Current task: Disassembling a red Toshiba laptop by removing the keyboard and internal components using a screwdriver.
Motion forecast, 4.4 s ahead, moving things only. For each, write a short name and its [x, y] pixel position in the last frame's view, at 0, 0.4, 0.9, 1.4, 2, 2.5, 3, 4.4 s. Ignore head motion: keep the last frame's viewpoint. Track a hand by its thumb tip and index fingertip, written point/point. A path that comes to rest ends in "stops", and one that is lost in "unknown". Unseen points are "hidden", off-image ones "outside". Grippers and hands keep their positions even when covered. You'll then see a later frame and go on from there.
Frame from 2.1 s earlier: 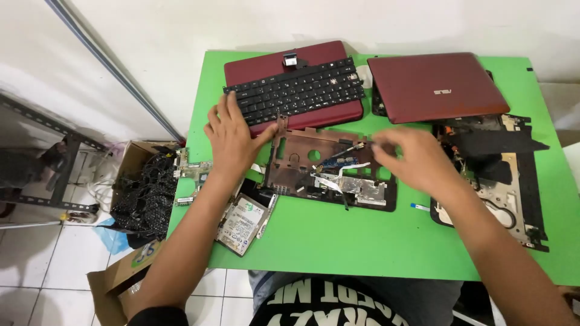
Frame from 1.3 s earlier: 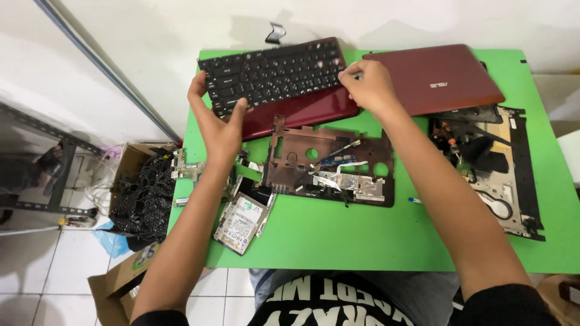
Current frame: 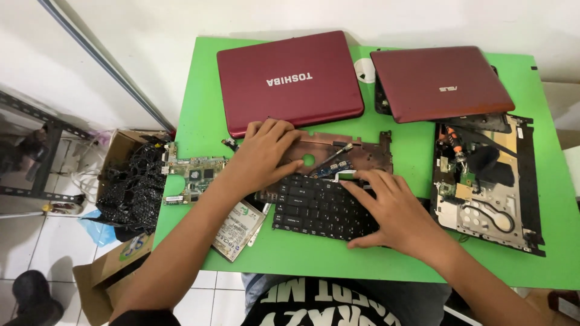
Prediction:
black laptop keyboard: [340, 210] [329, 217] [326, 195] [346, 216] stops
red Toshiba laptop: [290, 81] [290, 81] [286, 83] [284, 84] [281, 83] [355, 134] [340, 181] [343, 166]
left hand: [301, 164]/[300, 137] [294, 155]/[295, 138] [250, 117]/[227, 95] [255, 118]/[225, 100] [219, 96]/[203, 80] [253, 128]/[251, 110] [267, 149]/[251, 161] [317, 223]/[336, 167]
right hand: [348, 246]/[344, 185] [352, 250]/[342, 188] [337, 223]/[327, 169] [313, 105]/[346, 77] [329, 88]/[355, 79] [410, 153]/[424, 123] [385, 207]/[410, 175] [373, 237]/[377, 192]

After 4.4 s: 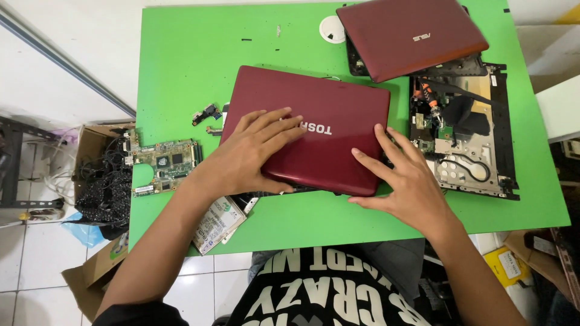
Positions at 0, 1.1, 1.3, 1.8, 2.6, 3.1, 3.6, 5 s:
red Toshiba laptop: [308, 129] [307, 119] [304, 110] [306, 116] [306, 114] [303, 106] stops
orange and black screwdriver: [430, 101] [430, 101] [430, 101] [430, 101] [430, 101] [430, 101] hidden [386, 75]
left hand: [294, 193]/[306, 133] [279, 184]/[282, 93] [302, 182]/[298, 177] [292, 175]/[299, 175] [311, 192]/[300, 199] [308, 180]/[303, 182] [287, 142]/[287, 141] [290, 154]/[293, 121]
right hand: [353, 201]/[352, 155] [359, 192]/[345, 168] [365, 176]/[351, 156] [419, 72]/[400, 68] outside [424, 84]/[434, 80] [415, 94]/[427, 75] [405, 49]/[395, 59]

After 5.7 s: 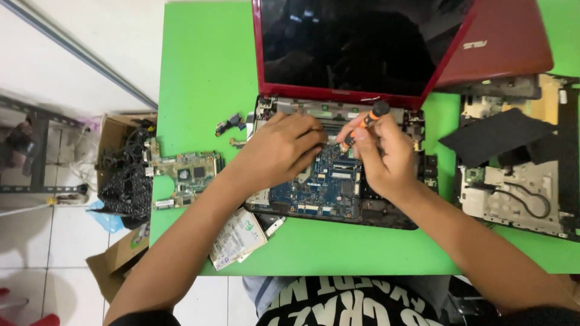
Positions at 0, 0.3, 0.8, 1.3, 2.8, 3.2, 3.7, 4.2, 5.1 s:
orange and black screwdriver: [364, 124] [363, 127] [351, 130] [340, 131] [348, 131] [348, 133] [352, 133] [353, 135] [354, 130]
left hand: [321, 149]/[320, 145] [320, 149]/[322, 145] [325, 154]/[325, 144] [327, 153]/[332, 118] [340, 160]/[343, 138] [334, 152]/[350, 141] [340, 154]/[346, 140] [344, 156]/[348, 140] [348, 156]/[353, 137]
right hand: [357, 129]/[351, 127] [360, 130]/[352, 128] [340, 139]/[336, 133] [334, 139]/[330, 132] [343, 136]/[352, 113] [345, 136]/[350, 116] [356, 138]/[358, 115] [363, 135]/[361, 119] [341, 135]/[359, 111]

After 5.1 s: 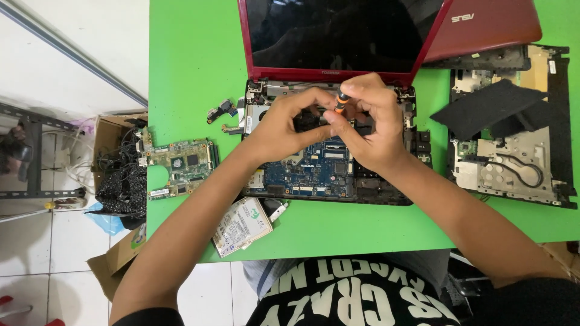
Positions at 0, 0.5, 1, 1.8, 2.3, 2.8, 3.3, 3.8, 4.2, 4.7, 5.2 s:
left hand: [338, 132]/[342, 113] [328, 131]/[333, 113] [328, 132]/[326, 113] [337, 130]/[327, 116] [335, 129]/[339, 111] [336, 128]/[336, 112] [338, 124]/[339, 110] [332, 127]/[332, 111] [331, 127]/[326, 109] [334, 127]/[331, 106] [335, 127]/[336, 104]
right hand: [329, 111]/[345, 83] [333, 109]/[340, 77] [321, 117]/[325, 90] [325, 117]/[322, 106] [336, 121]/[338, 88] [336, 119]/[346, 84] [332, 112]/[345, 74] [333, 117]/[345, 82] [332, 118]/[339, 86] [338, 112]/[360, 58] [340, 110]/[342, 94]

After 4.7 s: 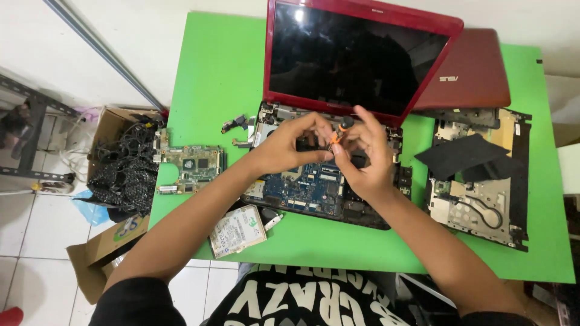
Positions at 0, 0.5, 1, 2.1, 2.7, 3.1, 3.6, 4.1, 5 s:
orange and black screwdriver: [340, 132] [344, 133] [347, 135] [344, 133] [344, 142] [345, 128] [349, 137] [349, 144] [343, 143]
right hand: [337, 145]/[360, 106] [339, 143]/[342, 131] [339, 142]/[338, 137] [340, 142]/[335, 130] [331, 150]/[335, 137] [342, 143]/[352, 124] [337, 148]/[346, 131] [334, 149]/[335, 135] [337, 149]/[343, 127]

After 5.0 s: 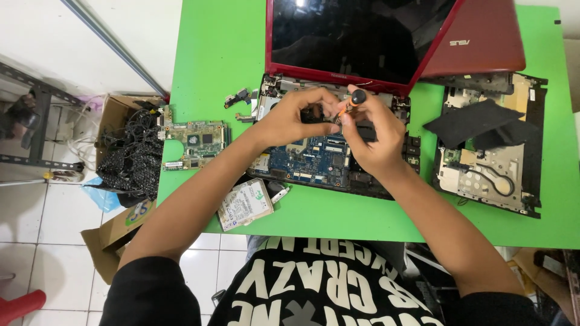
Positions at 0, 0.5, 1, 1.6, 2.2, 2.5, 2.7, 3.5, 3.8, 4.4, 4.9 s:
left hand: [338, 129]/[340, 114] [340, 129]/[343, 109] [337, 129]/[339, 107] [338, 130]/[342, 101] [336, 125]/[342, 107] stops

